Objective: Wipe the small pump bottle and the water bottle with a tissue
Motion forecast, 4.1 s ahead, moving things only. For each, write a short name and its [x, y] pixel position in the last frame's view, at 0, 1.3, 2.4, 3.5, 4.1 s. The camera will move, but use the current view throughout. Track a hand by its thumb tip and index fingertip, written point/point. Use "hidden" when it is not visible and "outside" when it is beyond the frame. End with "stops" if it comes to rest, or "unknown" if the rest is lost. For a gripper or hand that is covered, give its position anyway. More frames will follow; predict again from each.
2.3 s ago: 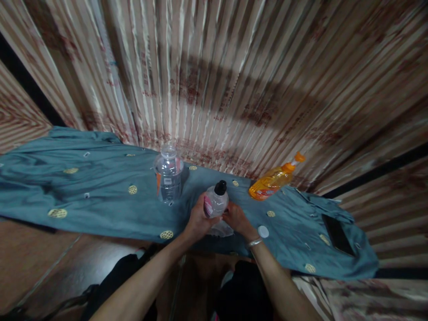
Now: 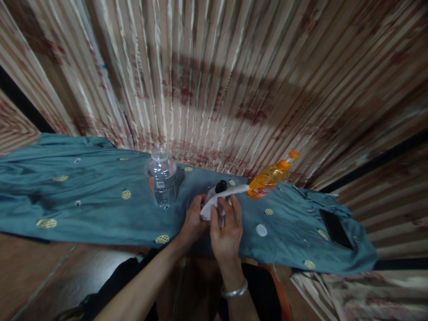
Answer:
small clear pump bottle with pink label: [213, 198] [215, 205] [212, 208] [199, 206] [207, 203]
white tissue: [221, 197] [225, 219] hidden [209, 234] [225, 221]
left hand: [212, 212]/[209, 199] [212, 217]/[209, 203] [203, 214]/[198, 202] [205, 212]/[198, 201] [213, 213]/[208, 199]
right hand: [215, 208]/[217, 199] [233, 208]/[222, 209] unknown

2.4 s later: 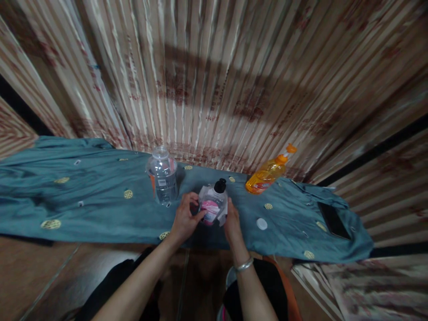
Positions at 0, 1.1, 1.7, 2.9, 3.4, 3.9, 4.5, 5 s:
small clear pump bottle with pink label: [213, 204] [200, 202] [208, 200] [217, 200] [221, 202] [223, 202] [233, 200] [257, 194]
white tissue: hidden [212, 227] [226, 214] [231, 202] [209, 187] [209, 202] [213, 209] [224, 210]
left hand: [204, 210]/[199, 198] [207, 207]/[199, 197] [214, 208]/[209, 195] [224, 213]/[212, 190] [224, 216]/[197, 181] [219, 215]/[211, 198] [209, 224]/[213, 219] [213, 222]/[220, 217]

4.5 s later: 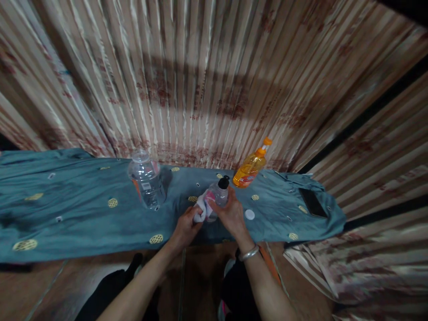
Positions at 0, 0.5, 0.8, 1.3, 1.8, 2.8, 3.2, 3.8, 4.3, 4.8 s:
small clear pump bottle with pink label: [219, 196] [242, 188] [249, 185] [253, 186] [252, 185] stops
white tissue: [202, 208] [213, 207] [214, 205] [214, 206] [215, 207] [206, 215] [199, 217] stops
clear water bottle with orange label: [147, 182] [147, 182] [147, 182] [147, 182] [147, 182] [147, 182] [147, 182] [147, 182] [154, 180] [161, 193]
white bottle cap: [249, 214] [249, 214] [249, 214] [249, 214] [249, 214] [249, 214] [249, 214] [234, 211] [198, 203] [174, 179]
left hand: [199, 223]/[202, 216] [203, 219]/[209, 214] [204, 219]/[209, 214] [203, 220]/[209, 214] [202, 221]/[208, 215] [193, 213]/[194, 204] [180, 219]/[179, 204] [156, 195]/[123, 178] [162, 192]/[146, 180] [161, 203]/[153, 184]
right hand: [211, 199]/[221, 186] [239, 189]/[243, 178] [248, 187]/[249, 175] [251, 194]/[261, 183] [251, 197]/[253, 192] [207, 210]/[207, 212] [242, 214]/[244, 205] [232, 214]/[232, 208] [202, 204]/[199, 199] [179, 187]/[170, 173]

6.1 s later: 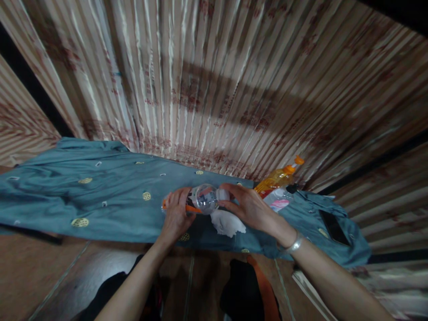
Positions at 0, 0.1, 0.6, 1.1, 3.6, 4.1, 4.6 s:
white tissue: [227, 223] [227, 223] [227, 223] [227, 223] [225, 172] [224, 200] [233, 198]
clear water bottle with orange label: [194, 201] [194, 201] [194, 200] [195, 202] [210, 196] [203, 188] [220, 207]
white bottle cap: [223, 195] [223, 196] [223, 196] [224, 196] hidden [203, 162] [213, 170]
left hand: [190, 211]/[191, 190] [191, 211]/[192, 191] [190, 211]/[191, 191] [190, 212]/[192, 191] [221, 209]/[209, 196] [213, 200]/[201, 189] [224, 207]/[216, 200]
right hand: [219, 203]/[218, 191] [221, 204]/[217, 191] [224, 204]/[216, 191] [220, 204]/[223, 198] [228, 186]/[224, 172] [225, 202]/[214, 206] [231, 197]/[224, 205]

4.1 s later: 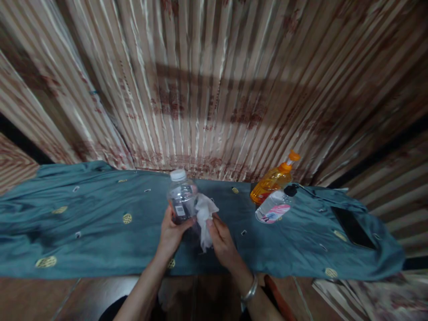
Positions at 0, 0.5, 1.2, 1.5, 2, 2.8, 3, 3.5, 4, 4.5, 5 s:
white tissue: [205, 218] [218, 214] [211, 229] [197, 222] [201, 222] [207, 223] [193, 233] [198, 250] [177, 263] [189, 235] [242, 207]
clear water bottle with orange label: [183, 205] [204, 226] [194, 231] [181, 224] [202, 252] [195, 238] [164, 221] [164, 221] [152, 214] [166, 215] [140, 208]
white bottle cap: [178, 176] [190, 184] [185, 184] [172, 180] [203, 194] [183, 188] [147, 180] [135, 183] [128, 181] [160, 187] [133, 186]
left hand: [196, 218]/[185, 205] [207, 227]/[202, 215] [196, 231]/[190, 218] [179, 218]/[173, 210] [200, 249]/[200, 229] [197, 241]/[190, 220] [171, 221]/[164, 210] [163, 222]/[162, 213] [170, 222]/[149, 212] [181, 230]/[160, 210] [161, 219]/[137, 202]
right hand: [208, 220]/[198, 224] [217, 212]/[212, 221] [205, 218]/[195, 222] [193, 229]/[189, 225] unknown

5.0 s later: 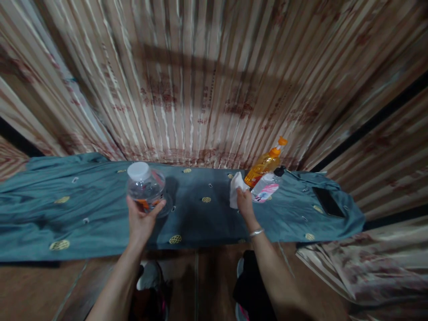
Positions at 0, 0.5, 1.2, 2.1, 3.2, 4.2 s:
white tissue: [237, 189] [199, 188] [253, 210] [187, 196] [243, 213] [194, 186]
clear water bottle with orange label: [146, 192] [151, 191] [151, 192] [152, 191] hidden [161, 189]
white bottle cap: [138, 171] [145, 171] [144, 171] [146, 172] hidden [157, 170]
left hand: [167, 200]/[143, 187] [167, 200]/[145, 188] [167, 201]/[153, 196] [165, 202]/[153, 195] unknown
right hand: [233, 184]/[231, 190] [197, 196]/[194, 193] [259, 220]/[250, 211] [191, 201]/[181, 195] [249, 221]/[238, 209] [194, 191]/[188, 184]

